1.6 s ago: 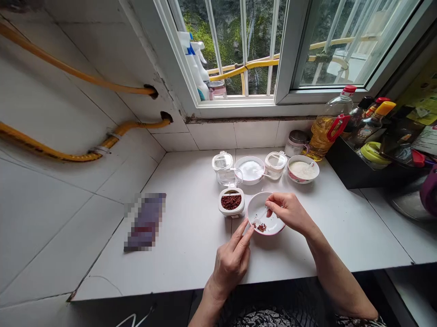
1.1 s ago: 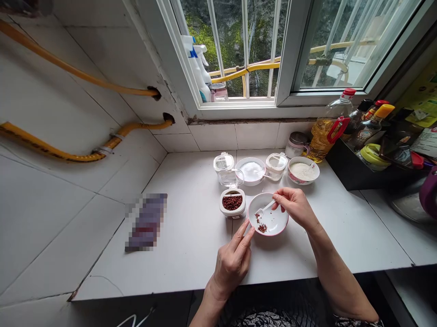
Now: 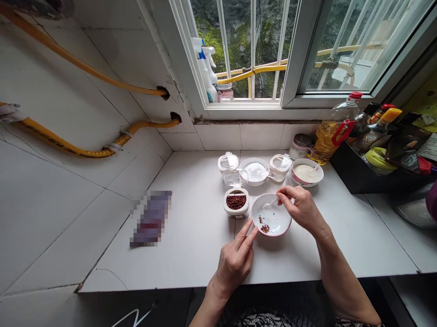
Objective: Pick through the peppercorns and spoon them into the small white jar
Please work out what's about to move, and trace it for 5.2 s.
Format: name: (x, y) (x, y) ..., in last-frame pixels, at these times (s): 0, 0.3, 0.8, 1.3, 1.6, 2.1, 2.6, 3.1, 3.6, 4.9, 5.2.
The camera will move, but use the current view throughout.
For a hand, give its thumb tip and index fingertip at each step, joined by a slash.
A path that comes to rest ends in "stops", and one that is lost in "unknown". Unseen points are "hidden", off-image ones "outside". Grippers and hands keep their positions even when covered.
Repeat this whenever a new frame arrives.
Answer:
small white plastic spoon: (272, 203) (269, 215) (267, 211) (266, 207) (266, 199) (246, 194) (264, 215) (266, 211) (265, 199) (272, 205) (265, 217)
right hand: (277, 194)/(275, 200) (272, 205)/(271, 215) (273, 199)/(272, 206) (273, 194)/(273, 200) (274, 186)/(275, 192) (261, 195)/(254, 197) (270, 203)/(268, 210) (273, 198)/(272, 205) (273, 186)/(275, 193) (276, 197)/(273, 202) (269, 205)/(268, 213)

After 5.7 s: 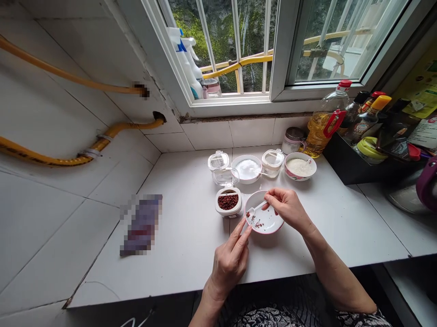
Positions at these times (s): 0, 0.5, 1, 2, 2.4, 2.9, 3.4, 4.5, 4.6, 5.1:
small white plastic spoon: (257, 208) (261, 201) (229, 197) (261, 210) (255, 208) (262, 199) (224, 203) (255, 225) (256, 228) (253, 233)
left hand: (242, 240)/(252, 226) (242, 241)/(252, 226) (241, 242)/(251, 226) (241, 241)/(251, 226) (241, 241)/(252, 226) (242, 241)/(252, 226) (240, 242)/(252, 226) (202, 213)/(204, 197) (200, 192)/(201, 173) (216, 205)/(222, 187)
right hand: (264, 196)/(265, 204) (268, 187)/(269, 194) (248, 197)/(243, 199) (268, 205)/(267, 214) (262, 201)/(259, 209) (270, 186)/(272, 192) (249, 193)/(245, 196) (284, 211)/(276, 211) (283, 213)/(276, 213) (287, 218)/(281, 217)

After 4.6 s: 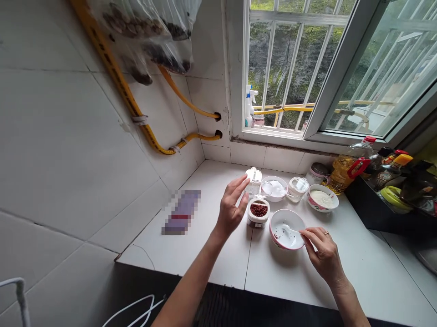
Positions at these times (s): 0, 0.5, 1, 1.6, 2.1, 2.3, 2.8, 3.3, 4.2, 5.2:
white bowl with red pattern and peppercorn bits: (287, 230) (287, 230) (287, 230) (287, 241) (253, 253) (239, 250) (217, 190) (220, 179) stops
small white flip-lid jar of peppercorns: (258, 212) (261, 211) (260, 210) (259, 211) (259, 211) (259, 211) (258, 211) (243, 203) (244, 203) (247, 185)
empty clear jar with white flip lid: (253, 181) (253, 181) (253, 181) (253, 181) (253, 181) (253, 181) (253, 181) (253, 181) (251, 178) (282, 206)
left hand: (248, 194)/(253, 180) (255, 209)/(262, 196) (262, 224)/(268, 212) (273, 266)/(278, 244) (238, 274)/(241, 276) (224, 271)/(227, 273) (215, 204)/(210, 205) (222, 188)/(216, 188) (246, 212)/(237, 183) (253, 194)/(241, 179)
right hand: (305, 235)/(299, 233) (308, 240)/(304, 238) (307, 242)/(306, 230) (292, 261)/(299, 256) (267, 276)/(270, 251) (272, 239)/(278, 212) (259, 224)/(261, 189) (240, 218)/(248, 183) (249, 187)/(251, 163) (284, 215)/(284, 186)

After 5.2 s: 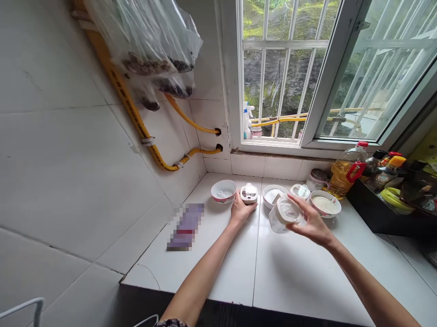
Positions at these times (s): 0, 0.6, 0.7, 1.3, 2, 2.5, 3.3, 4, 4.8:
empty clear jar with white flip lid: (285, 214) (288, 228) (288, 228) (270, 228) (251, 214) (257, 218) (260, 217) stops
bowl of white salt: (273, 195) (273, 195) (273, 195) (273, 195) (276, 200) (295, 225) (296, 232) stops
left hand: (255, 204)/(243, 189) (257, 198)/(242, 185) (257, 202)/(241, 188) (275, 243)/(267, 215) (259, 225)/(247, 206) (262, 229)/(254, 210) (265, 230)/(257, 210) (264, 230)/(258, 209) (264, 232)/(260, 206)
right hand: (287, 223)/(285, 194) (290, 238)/(286, 209) (291, 239)/(287, 209) (278, 229)/(279, 212) (281, 208)/(278, 205) (302, 236)/(301, 236) (301, 243)/(301, 242) (310, 255)/(300, 236) (300, 219)/(303, 228)

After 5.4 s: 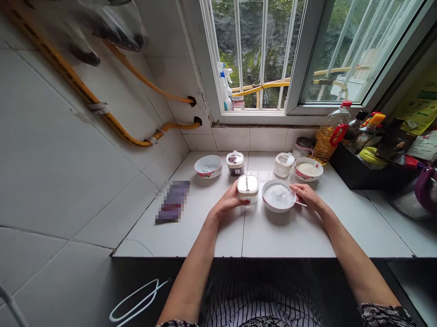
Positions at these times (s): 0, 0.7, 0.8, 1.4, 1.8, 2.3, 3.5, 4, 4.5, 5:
left hand: (249, 203)/(247, 178) (218, 183)/(205, 165) (217, 177)/(206, 167) (219, 186)/(209, 168) (244, 200)/(240, 176) (251, 191)/(250, 179) (243, 163)/(245, 177) (243, 183)/(244, 179) (246, 203)/(251, 183) (241, 196)/(241, 181)
right hand: (286, 186)/(285, 191) (290, 182)/(293, 195) (290, 182)/(293, 195) (292, 182)/(292, 196) (289, 183)/(291, 195) (289, 183)/(291, 197) (288, 185)/(289, 197) (288, 185)/(289, 196) (287, 186)/(290, 196) (287, 186)/(282, 190)

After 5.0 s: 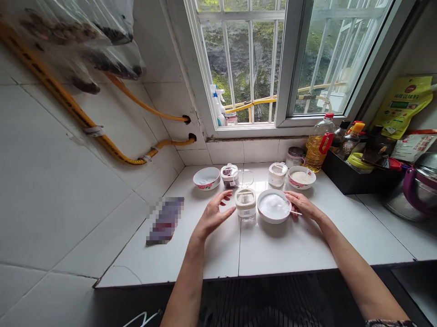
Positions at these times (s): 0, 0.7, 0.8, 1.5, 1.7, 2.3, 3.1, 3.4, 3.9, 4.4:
small white plastic spoon: (293, 212) (293, 212) (293, 212) (286, 205) (286, 205) (276, 193) (276, 182) (274, 179) (274, 181) (275, 183)
left hand: (237, 208)/(236, 192) (263, 235)/(276, 229) (263, 235)/(275, 229) (259, 228)/(265, 214) (260, 226)/(265, 217) (264, 225)/(263, 223) stops
right hand: (283, 195)/(278, 199) (283, 199)/(279, 202) (284, 195)/(281, 203) (291, 215)/(298, 210) (289, 220)/(294, 212) (286, 200)/(284, 206) (287, 183)/(286, 188) (289, 181)/(286, 189) (287, 179)/(287, 188) (286, 179)/(285, 186)

